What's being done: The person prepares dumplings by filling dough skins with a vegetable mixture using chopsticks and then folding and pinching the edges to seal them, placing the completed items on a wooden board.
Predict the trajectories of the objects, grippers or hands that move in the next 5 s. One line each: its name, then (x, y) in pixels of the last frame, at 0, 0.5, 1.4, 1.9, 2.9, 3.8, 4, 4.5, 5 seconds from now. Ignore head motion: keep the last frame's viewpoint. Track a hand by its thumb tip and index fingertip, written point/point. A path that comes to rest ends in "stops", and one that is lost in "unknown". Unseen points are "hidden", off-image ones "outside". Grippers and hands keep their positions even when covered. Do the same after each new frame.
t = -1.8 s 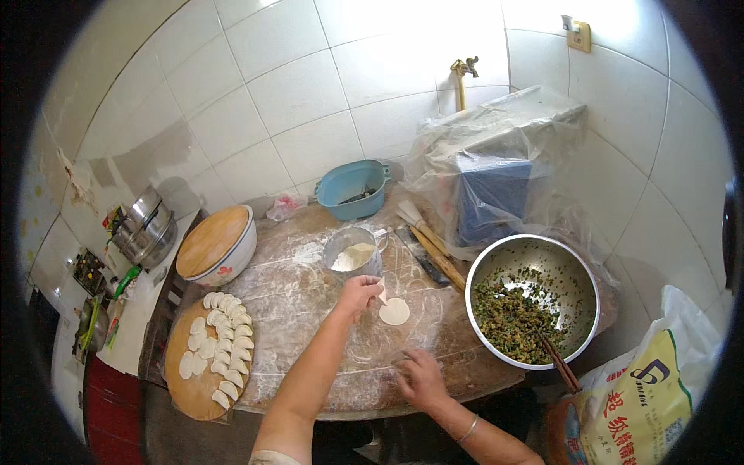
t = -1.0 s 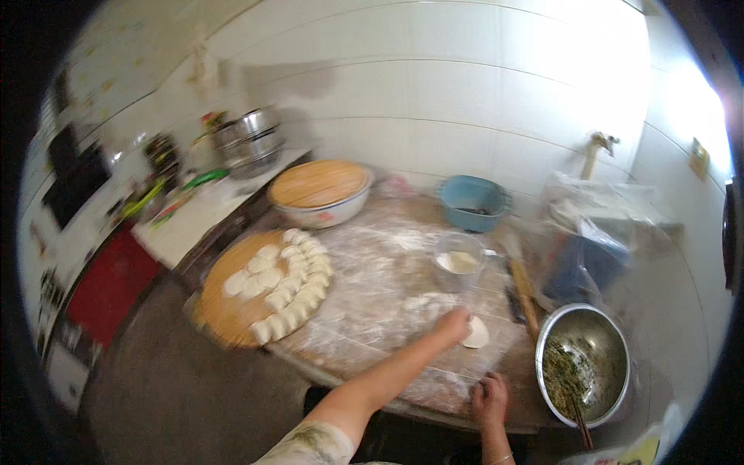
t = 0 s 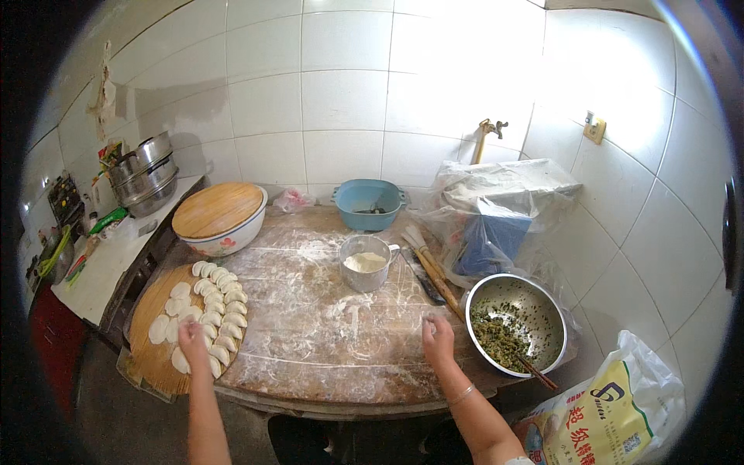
round bamboo dumpling tray: (186, 327) (186, 327) (186, 327) (186, 327) (183, 320) (186, 326) (186, 322) (190, 327) (206, 325)
wooden-handled flour brush: (423, 255) (421, 254) (423, 260) (292, 386) (265, 349) (273, 327) (327, 288) (302, 351) (376, 343)
left hand: (199, 324)/(194, 318) (270, 346)/(267, 338) (315, 252)/(324, 255) (191, 388)/(202, 378) (148, 362)/(159, 359) (150, 371)/(163, 365) (155, 371)/(167, 366) (184, 369)/(197, 365) (233, 356)/(254, 353)
right hand: (426, 322)/(427, 318) (435, 277)/(441, 280) (423, 303)/(426, 299) (339, 397)/(325, 380) (301, 357)/(293, 344) (313, 317)/(311, 308) (336, 312)/(331, 298) (333, 371)/(328, 354) (396, 372)/(390, 355)

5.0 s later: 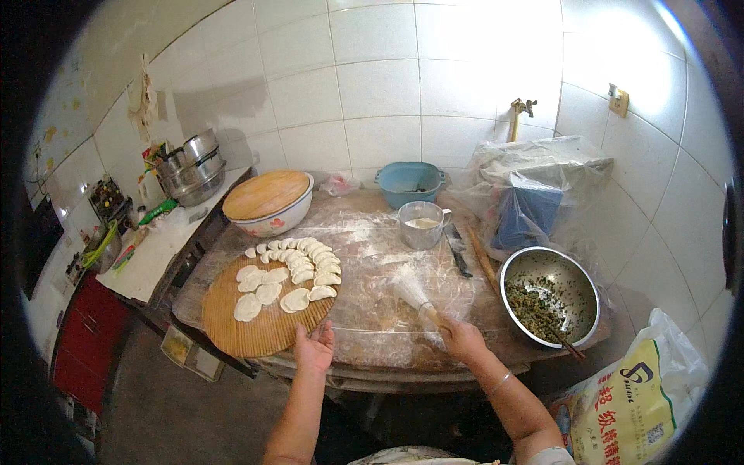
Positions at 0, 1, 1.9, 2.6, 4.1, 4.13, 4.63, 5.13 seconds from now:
round bamboo dumpling tray: (270, 298) (273, 309) (239, 328) (252, 308) (273, 318) stops
wooden-handled flour brush: (423, 306) (414, 315) (374, 234) (392, 277) (467, 243) stops
left hand: (295, 323)/(314, 319) (293, 341)/(301, 334) (248, 388)/(251, 382) (268, 352)/(274, 346) (309, 358)/(321, 355) (311, 354)/(320, 350) (332, 324)/(328, 309) (273, 315)/(259, 300)
right hand: (440, 333)/(435, 318) (440, 336)/(439, 324) (363, 247)/(363, 244) (403, 298)/(406, 289) (435, 368)/(440, 347) (438, 373)/(443, 354) (439, 387)/(439, 379) (379, 355)/(380, 351)

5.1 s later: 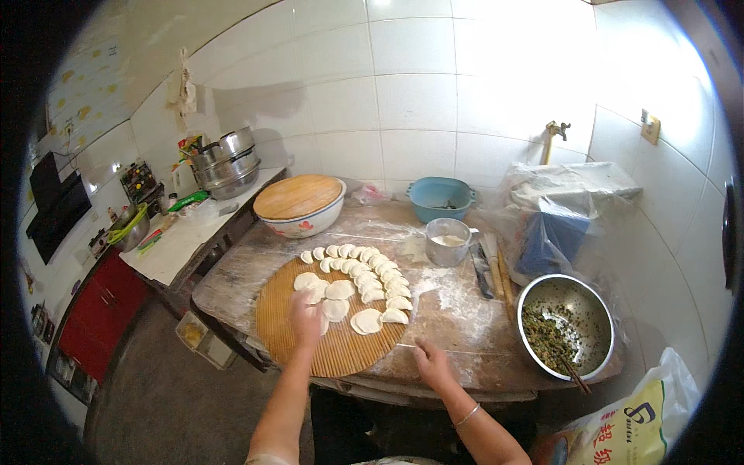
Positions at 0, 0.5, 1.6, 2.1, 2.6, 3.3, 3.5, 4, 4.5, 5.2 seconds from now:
round dough skin (becomes a dumpling): (367, 321) (367, 321) (369, 339) (365, 333) (370, 331) (433, 326) (437, 321) (469, 348) (460, 343) (451, 349)
pair of dark chopsticks: (575, 375) (575, 375) (575, 375) (575, 375) (558, 374) (565, 374) (569, 358) (564, 330) (555, 319) (551, 320)
steel bowl of vegetable filling: (565, 327) (565, 327) (565, 327) (565, 327) (565, 327) (546, 327) stops
left hand: (319, 311)/(306, 297) (269, 351)/(263, 352) (367, 337)/(367, 325) (351, 325)/(350, 321) (358, 324)/(355, 323) (413, 319)/(421, 314) (412, 315)/(428, 311) (450, 339)/(465, 339) (441, 339)/(455, 336) (435, 344)/(446, 341)
right hand: (414, 349)/(414, 347) (412, 316)/(408, 316) (458, 370)/(464, 357) (475, 384)/(476, 382) (560, 367)/(553, 375) (572, 366)/(580, 362) (576, 350)/(575, 350) (573, 318)/(568, 322) (564, 307)/(558, 310) (560, 306)/(553, 309)

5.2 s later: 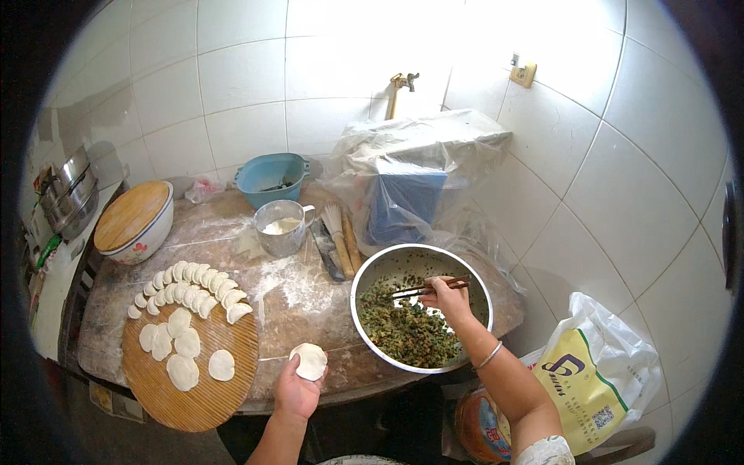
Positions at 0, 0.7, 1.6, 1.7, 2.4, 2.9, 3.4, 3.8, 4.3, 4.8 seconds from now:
round dough skin (becomes a dumpling): (308, 362) (359, 310) (380, 322) (382, 324) (385, 330) (380, 328) (365, 326) (347, 336) (334, 381) (345, 391)
pair of dark chopsticks: (430, 288) (465, 313) (464, 345) (458, 346) (451, 350) (457, 343) (462, 353) (446, 372) stops
left hand: (294, 355)/(307, 346) (337, 298)/(358, 293) (340, 306)/(383, 299) (340, 307)/(384, 300) (339, 309)/(389, 307) (334, 311)/(383, 307) (325, 310)/(369, 309) (309, 322)/(352, 321) (340, 407)/(340, 364) (351, 405)/(350, 377)
right hand: (434, 278)/(427, 281) (487, 308)/(470, 305) (488, 343)/(474, 339) (483, 344)/(470, 340) (480, 346)/(465, 344) (488, 344)/(475, 341) (453, 348)/(449, 345) (440, 422)/(454, 371) (340, 389)/(336, 368) (354, 398)/(354, 386)

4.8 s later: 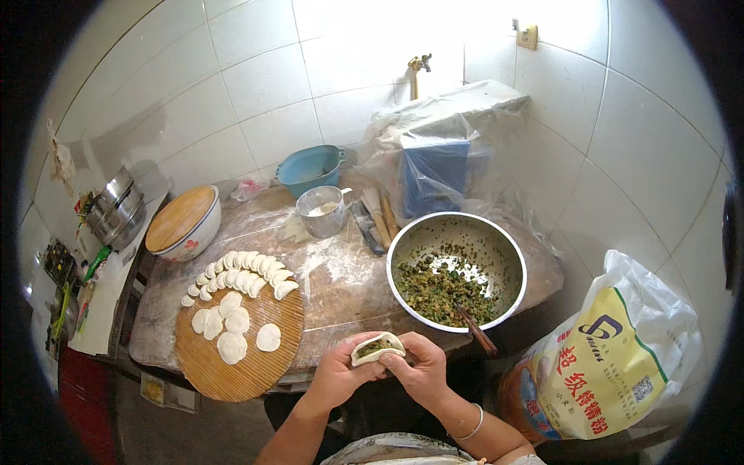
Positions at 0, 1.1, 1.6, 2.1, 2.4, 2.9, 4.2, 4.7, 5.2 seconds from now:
right hand: (385, 355)/(385, 343) (395, 349)/(396, 339) (401, 347)/(401, 339) (399, 350)/(400, 341) (395, 351)/(394, 344) (392, 350)/(393, 344) stops

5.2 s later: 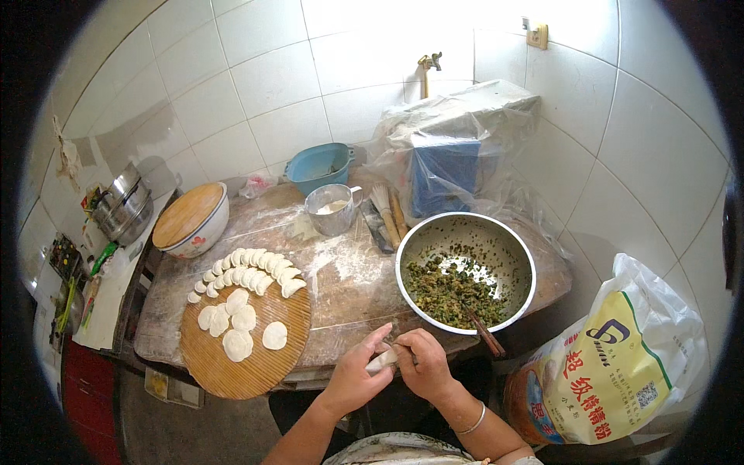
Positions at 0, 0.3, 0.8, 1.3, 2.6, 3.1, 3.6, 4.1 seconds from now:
left hand: (390, 368)/(386, 327) (396, 368)/(390, 328) (392, 359)/(387, 330) (396, 365)/(392, 339) (391, 361)/(388, 341) (391, 360)/(389, 342) (387, 358)/(386, 342) (380, 354)/(382, 343)

